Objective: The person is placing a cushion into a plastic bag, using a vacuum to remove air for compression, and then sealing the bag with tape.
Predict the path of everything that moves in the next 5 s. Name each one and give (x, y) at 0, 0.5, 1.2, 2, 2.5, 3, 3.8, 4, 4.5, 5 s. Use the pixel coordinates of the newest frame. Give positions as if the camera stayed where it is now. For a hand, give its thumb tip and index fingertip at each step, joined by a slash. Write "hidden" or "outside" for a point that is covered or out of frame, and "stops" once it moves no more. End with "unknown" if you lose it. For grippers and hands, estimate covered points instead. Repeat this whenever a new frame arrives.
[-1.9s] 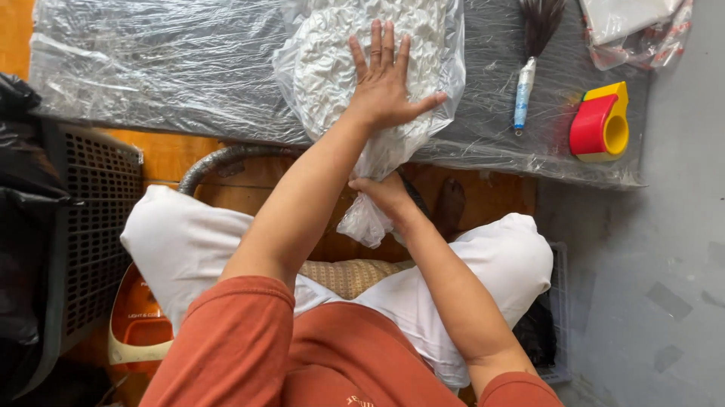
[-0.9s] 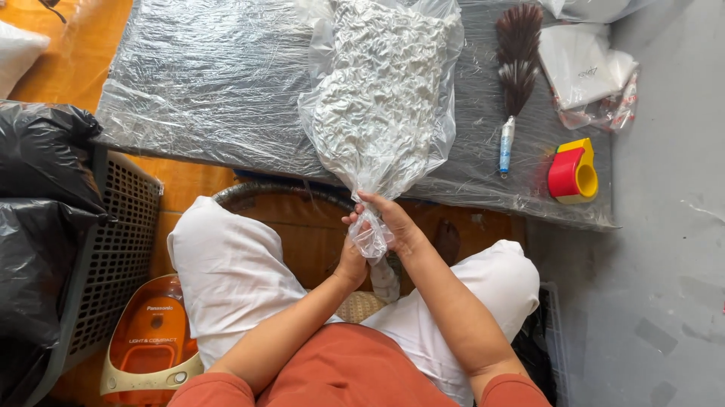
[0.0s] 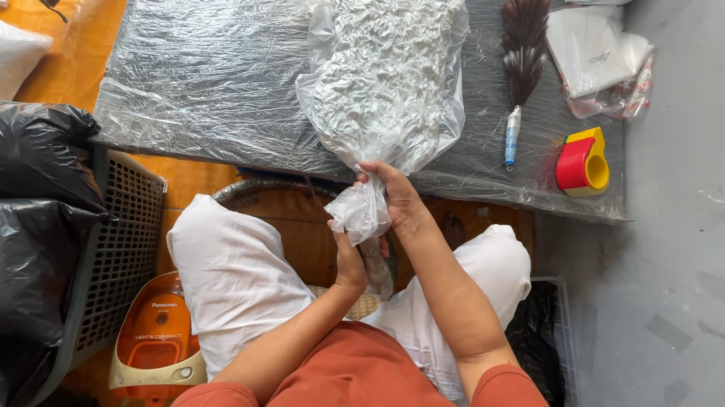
grey vacuum hose with nozzle: (376, 269) (368, 270) (348, 245) (337, 238) (342, 232) (471, 212) stops
left hand: (320, 217)/(383, 236) (341, 233)/(376, 246) (368, 234)/(367, 254) (355, 249)/(358, 267) (329, 206)/(332, 222) (413, 182)/(413, 175) (162, 286)/(151, 297) (180, 366)/(158, 375) (188, 364)/(175, 383) (315, 134)/(315, 149)
right hand: (365, 162)/(367, 172) (368, 150)/(368, 161) (371, 138)/(366, 154) (401, 121)/(398, 135) (399, 165)/(411, 168) (404, 171)/(419, 176) (421, 164)/(429, 161) (422, 162)/(431, 159) (405, 172)/(417, 177) (413, 180)/(418, 186)

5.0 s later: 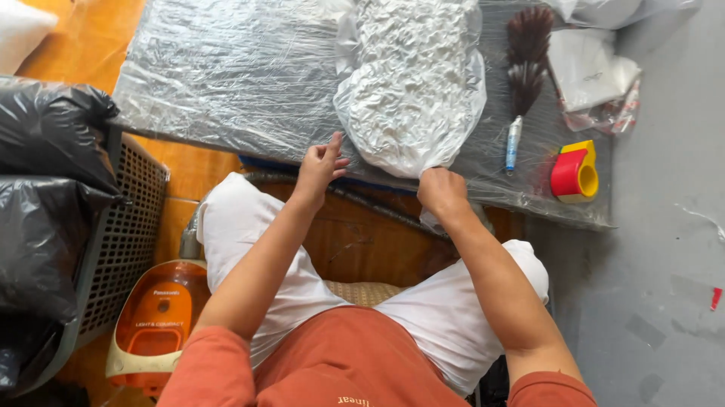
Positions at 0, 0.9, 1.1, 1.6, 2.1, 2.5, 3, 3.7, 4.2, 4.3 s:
white cushion in clear plastic bag: (413, 77) (413, 69) (402, 78) (403, 85) (415, 66) (415, 79) (412, 94) (407, 93) (415, 86) (416, 88)
left hand: (339, 133)/(333, 148) (456, 158)/(454, 112) (449, 177)/(450, 137) (364, 147)/(370, 165) (439, 129)/(401, 94) (430, 181)/(443, 143) (388, 161)/(388, 163) (403, 190)/(400, 192) (398, 198)/(398, 192) (396, 198)/(398, 193)
right hand: (429, 184)/(433, 191) (403, 186)/(409, 190) (398, 198)/(402, 199) (393, 193)/(402, 202) (406, 179)/(407, 200) (385, 184)/(384, 198) (394, 201)/(399, 199) (398, 203)/(397, 202) (402, 203)/(406, 192) (400, 206)/(407, 189)

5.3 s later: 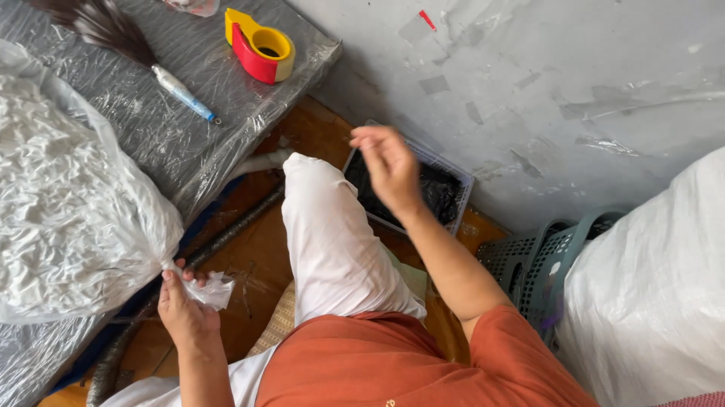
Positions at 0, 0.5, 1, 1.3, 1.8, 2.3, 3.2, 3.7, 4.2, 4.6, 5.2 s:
white cushion in clear plastic bag: (62, 203) (74, 210) (59, 203) (68, 216) (89, 225) (58, 218) (70, 222) (79, 217) (86, 211) (59, 224) (65, 212)
strip of clear tape: hidden hidden hidden hidden outside (250, 206) (196, 252) (203, 245) (200, 246) (172, 284) (186, 285)
left hand: (163, 271)/(177, 263) (163, 273)/(176, 266) (164, 274)/(178, 265) (161, 276)/(175, 268) (165, 279)/(179, 271) (166, 263)/(187, 252) (152, 273)/(186, 249) (171, 265)/(195, 252) (181, 261)/(201, 251) (165, 271)/(192, 263) (178, 270)/(191, 258)
right hand: (364, 144)/(360, 135) (568, 108)/(570, 107) outside outside outside (285, 203)/(279, 196) (190, 248)/(187, 245) (211, 233)/(214, 232) (202, 249)/(208, 246) (175, 272)/(168, 285) (201, 224)/(194, 225)

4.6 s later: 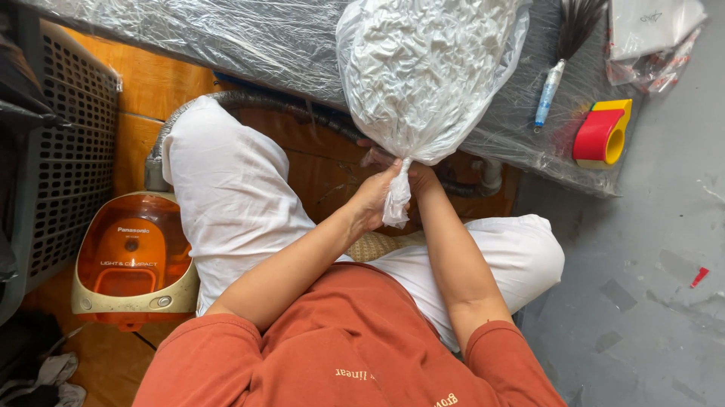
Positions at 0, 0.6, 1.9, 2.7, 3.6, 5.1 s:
white cushion in clear plastic bag: (428, 59) (429, 54) (439, 78) (440, 86) (443, 78) (443, 86)
strip of clear tape: (377, 159) (361, 162) (443, 186) (386, 180) (377, 175) (460, 189)
left hand: (402, 158)/(410, 175) (394, 162)/(404, 167) (418, 184)/(426, 182) (417, 183)/(419, 193) (415, 187)/(418, 180) (440, 176)/(431, 177)
right hand: (386, 157)/(361, 149) (416, 152)/(409, 143) (465, 189)/(465, 178) (426, 174)/(411, 170) (433, 185)/(442, 178) (457, 184)/(445, 182)

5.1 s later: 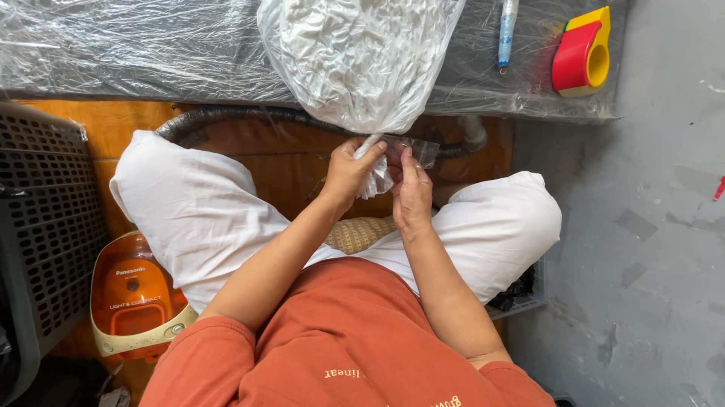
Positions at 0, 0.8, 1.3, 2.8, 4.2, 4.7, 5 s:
white cushion in clear plastic bag: (360, 43) (354, 33) (354, 31) (353, 17) (358, 19) (354, 0) outside
strip of clear tape: (412, 150) (398, 147) (399, 148) (397, 141) (388, 142) (373, 136) (367, 136)
left hand: (385, 143)/(379, 145) (379, 143)/(375, 145) (375, 144)/(373, 143) (373, 138)/(381, 145) (375, 137)/(379, 148) (362, 128)/(380, 145) (361, 125)/(376, 142)
right hand: (408, 146)/(397, 147) (420, 156)/(425, 139) (427, 152)/(423, 147) (422, 151)/(420, 138) (403, 145)/(399, 159) (374, 130)/(377, 139) (367, 141)/(367, 142)

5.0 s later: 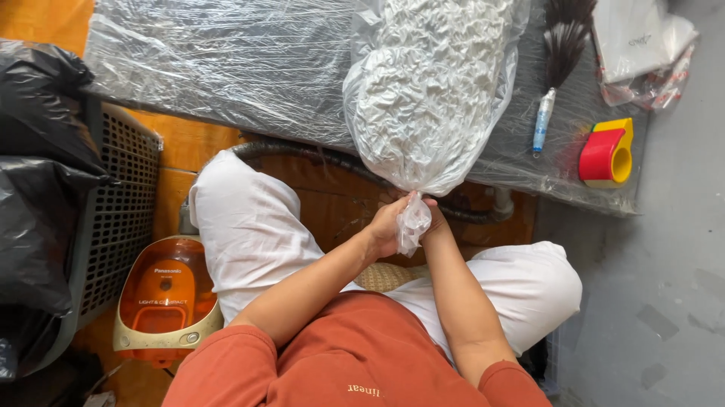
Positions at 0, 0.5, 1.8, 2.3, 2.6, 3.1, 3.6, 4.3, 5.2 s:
white cushion in clear plastic bag: (433, 85) (422, 77) (440, 77) (460, 85) (448, 78) (448, 83) (448, 76) (445, 77) (440, 74)
strip of clear tape: (415, 197) (370, 198) (422, 196) hidden hidden hidden hidden hidden hidden
left hand: (415, 188)/(426, 204) (402, 197)/(412, 198) (418, 228)/(410, 216) (398, 180)/(417, 169) (401, 160)/(403, 165) (393, 178)/(425, 156) (407, 159)/(425, 143) (418, 175)/(414, 148) (433, 145)/(423, 107)
right hand: (411, 201)/(409, 201) (425, 187)/(418, 184) (432, 190)/(428, 178) (442, 179)/(440, 167) (441, 177)/(439, 166) (437, 174)/(436, 167) (467, 163)/(480, 149) (415, 183)/(450, 141) (437, 133)/(433, 140)

